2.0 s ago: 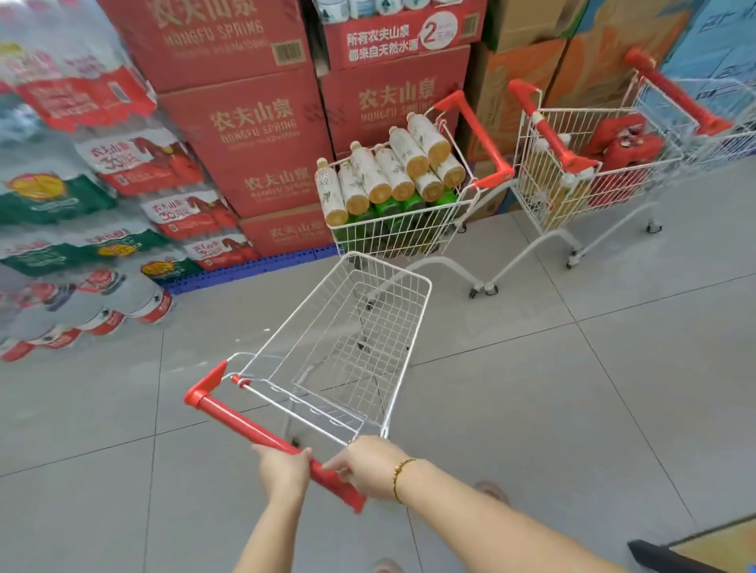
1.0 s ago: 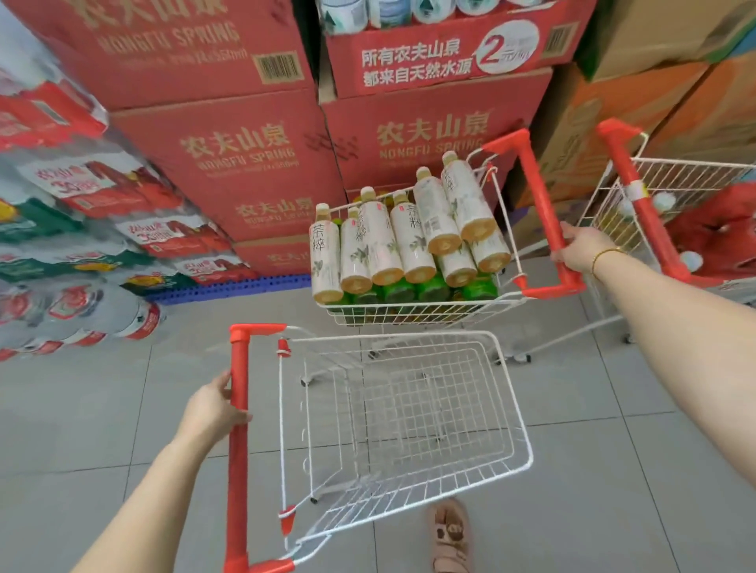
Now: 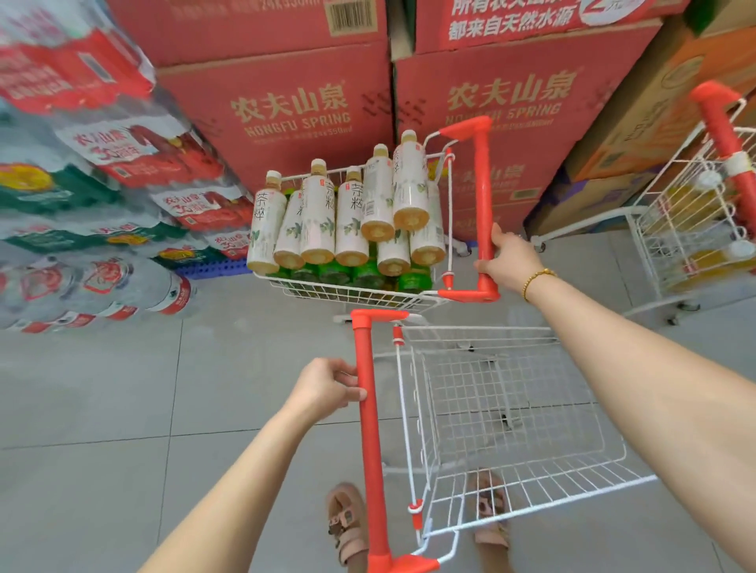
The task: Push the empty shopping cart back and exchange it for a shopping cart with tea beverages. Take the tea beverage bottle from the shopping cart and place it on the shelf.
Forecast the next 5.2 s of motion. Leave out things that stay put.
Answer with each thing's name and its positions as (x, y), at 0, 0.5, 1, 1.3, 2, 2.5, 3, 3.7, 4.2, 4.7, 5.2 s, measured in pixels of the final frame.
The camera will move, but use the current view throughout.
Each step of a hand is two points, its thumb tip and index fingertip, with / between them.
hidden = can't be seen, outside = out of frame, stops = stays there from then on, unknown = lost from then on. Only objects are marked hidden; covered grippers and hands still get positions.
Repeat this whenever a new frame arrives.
empty white wire shopping cart with red handle: (496, 419) (476, 422) (460, 377) (462, 325) (515, 280) (541, 220) (537, 215) (537, 215) hidden hidden hidden
red-handled shopping cart loaded with tea drinks: (360, 248) (183, 285) (183, 285) (183, 285) (179, 267) (180, 268) (165, 269) (219, 294) (197, 357) (60, 495) outside
left hand: (361, 397)/(357, 380) (372, 363)/(350, 370) (370, 363)/(362, 366) (415, 371)/(409, 370) (290, 291)/(285, 265) (289, 288)/(281, 259) (284, 292)/(285, 267) (262, 378)/(264, 377) (261, 437)/(253, 436) outside outside
right hand: (475, 261)/(498, 220) (400, 312)/(397, 291) (379, 491)/(411, 436) (454, 427)/(462, 419) (494, 382)/(506, 383) (472, 243)/(485, 253) (399, 221)/(409, 179) (304, 276)/(302, 276) (314, 329)/(304, 324) (164, 461)/(175, 446) outside

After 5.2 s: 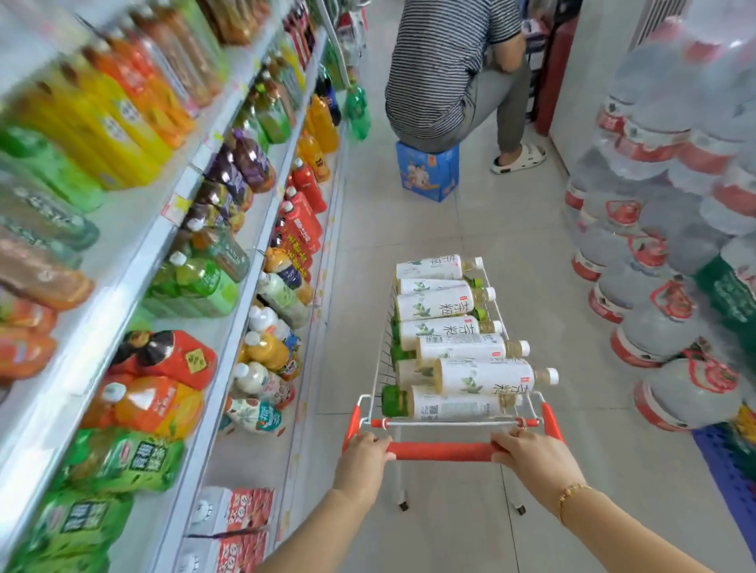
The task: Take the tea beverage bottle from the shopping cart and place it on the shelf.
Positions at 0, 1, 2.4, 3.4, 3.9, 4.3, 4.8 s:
red-handled shopping cart loaded with tea drinks: (449, 360) (348, 198) (332, 158) stops
white-label tea bottle: (487, 377) (487, 377) (351, 153) (271, 55) outside outside outside
white-label tea bottle: (465, 348) (465, 348) (465, 348) (312, 51) outside outside outside
left hand: (392, 444)/(388, 426) (317, 244)/(311, 244) (349, 141)/(339, 135) (288, 58)/(266, 61) outside outside outside
right hand: (489, 445)/(492, 444) (359, 226)/(366, 232) (358, 115)/(354, 113) (310, 66)/(325, 77) outside outside outside

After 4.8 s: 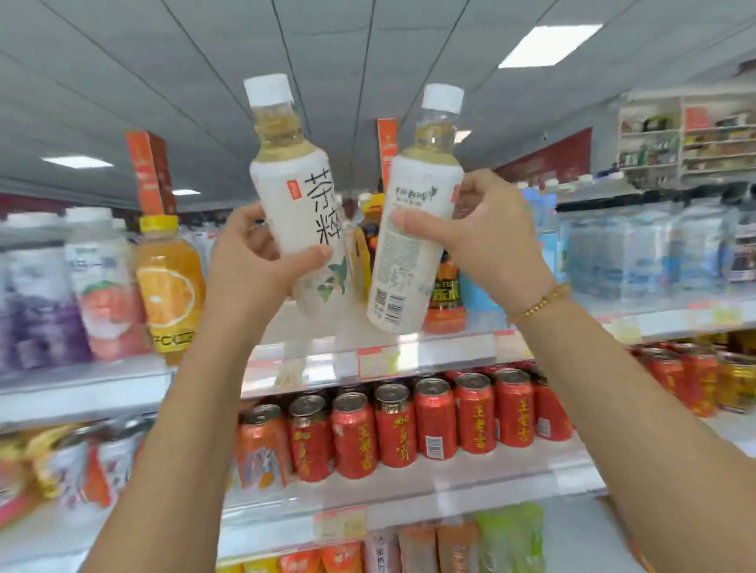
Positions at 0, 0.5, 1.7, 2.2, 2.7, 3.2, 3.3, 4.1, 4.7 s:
white-label tea bottle: (301, 207) (257, 268) (267, 252) (269, 252) (268, 252) (214, 242) stops
white-label tea bottle: (413, 219) (323, 264) (309, 251) (305, 250) (294, 249) (251, 346) stops
left hand: (332, 255)/(284, 212) (281, 278)/(259, 258) (299, 289)/(271, 286) (286, 289)/(262, 281) (277, 287)/(268, 283) (310, 444)/(283, 493) (355, 558)/outside outside outside
right hand: (394, 217)/(435, 198) (277, 250)/(322, 240) (306, 288)/(321, 283) (307, 288)/(318, 283) (309, 279)/(315, 277) (341, 432)/(375, 454) (379, 523)/(404, 535) outside outside

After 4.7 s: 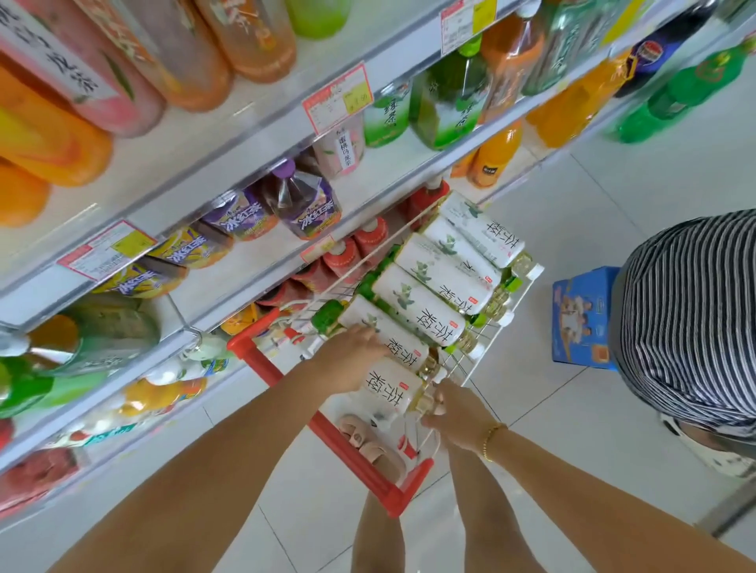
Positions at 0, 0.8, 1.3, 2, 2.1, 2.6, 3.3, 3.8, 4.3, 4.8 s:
white-label tea bottle: (387, 385) (323, 307) (157, 341) hidden hidden hidden hidden hidden hidden hidden
white-label tea bottle: (387, 336) (387, 342) (352, 361) hidden hidden hidden hidden hidden hidden hidden
left hand: (365, 367)/(389, 348) (344, 334)/(323, 297) (288, 341)/(241, 284) unknown
right hand: (420, 415)/(432, 400) (426, 372)/(429, 354) (353, 313)/(368, 292) unknown

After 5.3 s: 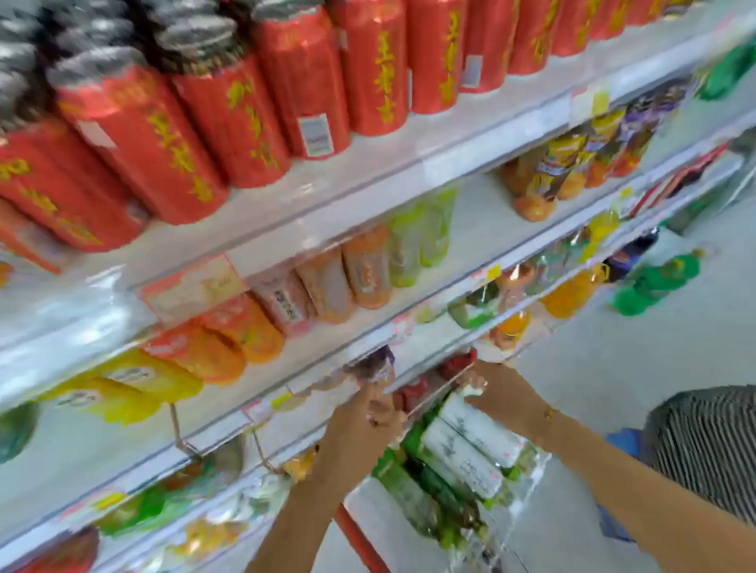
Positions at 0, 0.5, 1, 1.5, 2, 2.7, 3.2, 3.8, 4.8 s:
white-label tea bottle: (484, 434) (484, 434) (498, 404) (445, 385) (404, 404) hidden hidden hidden hidden
left hand: (403, 415)/(393, 407) (459, 446)/(462, 415) (485, 427)/(482, 390) (457, 413)/(438, 385) (424, 433)/(399, 398) unknown
right hand: (466, 396)/(461, 383) (520, 474)/(522, 463) (514, 414)/(519, 405) (502, 506)/(508, 499) (466, 430)/(472, 419) unknown

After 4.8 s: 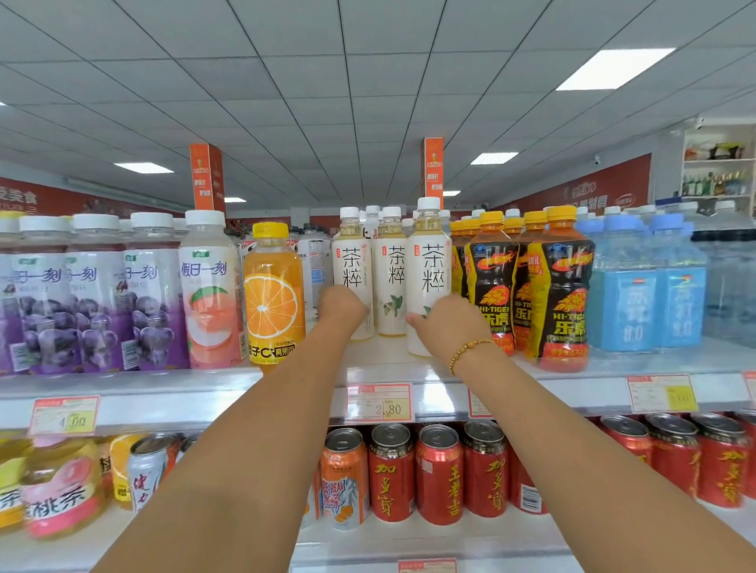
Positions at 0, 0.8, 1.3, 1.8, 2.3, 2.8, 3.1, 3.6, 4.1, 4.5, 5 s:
white-label tea bottle: (352, 272) (355, 270) (398, 317) stops
white-label tea bottle: (429, 278) (437, 275) (459, 306) stops
white-label tea bottle: outside outside outside outside outside outside outside outside outside outside (488, 505)
left hand: (359, 306)/(346, 304) (372, 306)/(354, 304) outside outside outside outside outside outside outside outside outside/(503, 536)
right hand: (407, 311)/(439, 319) (432, 309)/(445, 315) (535, 536)/(577, 562) outside outside outside outside outside outside outside outside

